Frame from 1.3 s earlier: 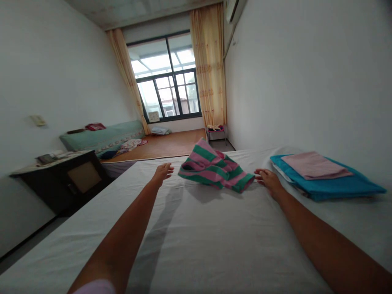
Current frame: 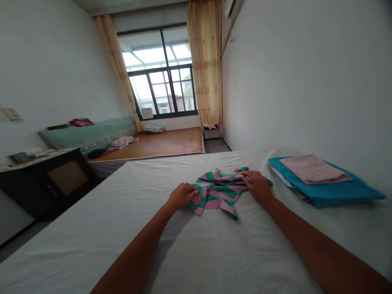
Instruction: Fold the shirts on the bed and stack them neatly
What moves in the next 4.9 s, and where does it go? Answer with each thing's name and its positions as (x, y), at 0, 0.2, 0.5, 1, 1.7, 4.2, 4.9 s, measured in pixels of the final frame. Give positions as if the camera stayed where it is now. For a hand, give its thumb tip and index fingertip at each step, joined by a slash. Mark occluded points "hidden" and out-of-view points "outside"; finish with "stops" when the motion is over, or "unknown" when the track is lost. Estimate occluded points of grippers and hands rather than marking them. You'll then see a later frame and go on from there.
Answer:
pink and green striped shirt: (219, 191) (221, 190) (214, 188) (209, 193) (201, 200) (199, 192) (204, 189)
left hand: (195, 192)/(197, 191) (206, 197)/(204, 194) (186, 182)/(185, 185) unknown
right hand: (245, 178)/(242, 175) (238, 183)/(235, 179) (229, 193)/(226, 191) (231, 225)/(227, 230) (218, 230)/(207, 225) (216, 169)/(215, 162) (242, 167)/(238, 164)

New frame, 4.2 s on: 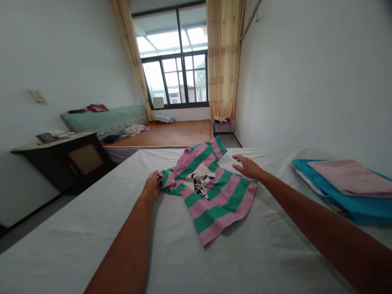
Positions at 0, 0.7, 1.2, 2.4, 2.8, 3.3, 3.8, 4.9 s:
pink and green striped shirt: (211, 188) (219, 186) (218, 185) (222, 203) (223, 201) (226, 194) (227, 191) (226, 189)
left hand: (162, 169)/(164, 169) (177, 179)/(179, 178) (176, 184)/(176, 182) (178, 200)/(183, 196) (176, 216)/(186, 213) (189, 177)/(189, 178) (183, 189)/(185, 183) (184, 186)/(185, 184)
right hand: (232, 166)/(231, 158) (264, 166)/(258, 163) (233, 223)/(223, 224) (253, 187)/(251, 187) (246, 253)/(244, 241) (251, 228)/(247, 226) (234, 241)/(244, 228) (270, 218)/(269, 209)

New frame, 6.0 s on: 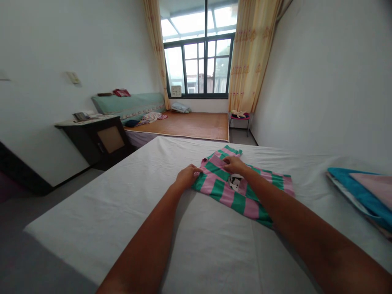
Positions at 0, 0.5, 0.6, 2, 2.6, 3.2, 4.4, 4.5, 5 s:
pink and green striped shirt: (240, 185) (239, 186) (239, 190) (230, 192) (230, 190) (232, 189) (233, 193) stops
left hand: (199, 175)/(203, 172) (199, 174)/(203, 172) (199, 173)/(200, 171) (188, 181)/(188, 174) (205, 160)/(203, 158) (208, 147)/(209, 149) (194, 173)/(194, 176) (192, 176)/(193, 178) (203, 189)/(203, 186)
right hand: (224, 168)/(223, 168) (223, 166)/(217, 163) (229, 177)/(219, 176) (274, 176)/(271, 174) (271, 175)/(268, 174) (269, 169)/(270, 170) (273, 176)/(269, 176) (270, 178)/(266, 175) (274, 183)/(269, 185)

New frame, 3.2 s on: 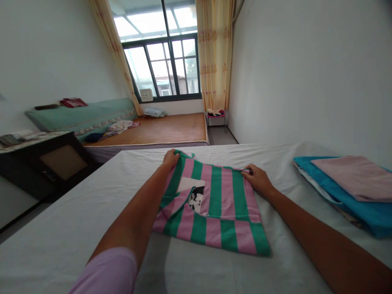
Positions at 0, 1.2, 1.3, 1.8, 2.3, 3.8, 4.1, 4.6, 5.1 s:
pink and green striped shirt: (209, 202) (207, 212) (208, 212) (208, 210) (206, 213) (194, 222) (195, 227) (197, 219) (199, 219)
left hand: (179, 158)/(181, 159) (155, 201)/(158, 203) (154, 204)/(157, 205) (171, 218)/(171, 212) (163, 220)/(168, 216) (152, 195)/(157, 188) (147, 222)/(152, 218) (151, 185)/(155, 181) (164, 196)/(158, 201)
right hand: (243, 172)/(244, 172) (247, 180)/(243, 180) (245, 183)/(241, 179) (247, 192)/(244, 192) (250, 191)/(244, 190) (181, 189)/(183, 196) (182, 227)/(180, 226) (192, 190)/(190, 189) (185, 200)/(186, 193)

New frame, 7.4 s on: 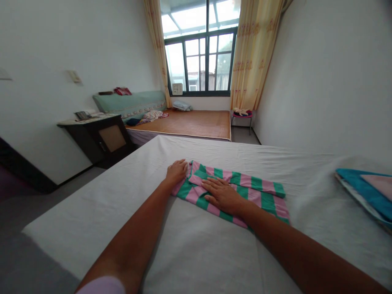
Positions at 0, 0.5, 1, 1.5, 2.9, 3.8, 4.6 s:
pink and green striped shirt: (231, 194) (230, 197) (230, 196) (229, 197) (232, 196) (247, 196) (236, 195)
left hand: (188, 165)/(189, 162) (197, 171)/(197, 164) (194, 169)/(197, 162) (211, 181)/(213, 173) (209, 179)/(213, 173) (203, 175)/(207, 171) (216, 179)/(222, 179)
right hand: (205, 199)/(199, 185) (241, 173)/(244, 175) (241, 170)/(238, 168) (239, 172)/(235, 171) (277, 184)/(279, 183) (298, 183)/(297, 178) (259, 170)/(253, 164)

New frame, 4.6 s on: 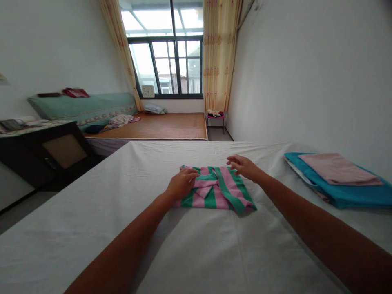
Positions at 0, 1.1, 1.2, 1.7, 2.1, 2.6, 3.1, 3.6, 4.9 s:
pink and green striped shirt: (214, 189) (209, 183) (208, 184) (210, 184) (210, 182) (210, 184) (213, 187) (209, 187) (188, 189)
left hand: (195, 178)/(201, 177) (225, 196)/(222, 197) (227, 198)/(225, 199) (230, 201)/(229, 201) (229, 197)/(229, 196) (227, 198)/(228, 198) (198, 176)/(201, 175) (208, 187)/(211, 181) (179, 162)/(187, 169)
right hand: (231, 164)/(226, 159) (224, 164)/(220, 161) (224, 164)/(219, 162) (226, 161)/(228, 167) (224, 165)/(220, 165) (231, 165)/(230, 161) (234, 181)/(239, 186) (218, 195)/(216, 184) (178, 168)/(178, 164)

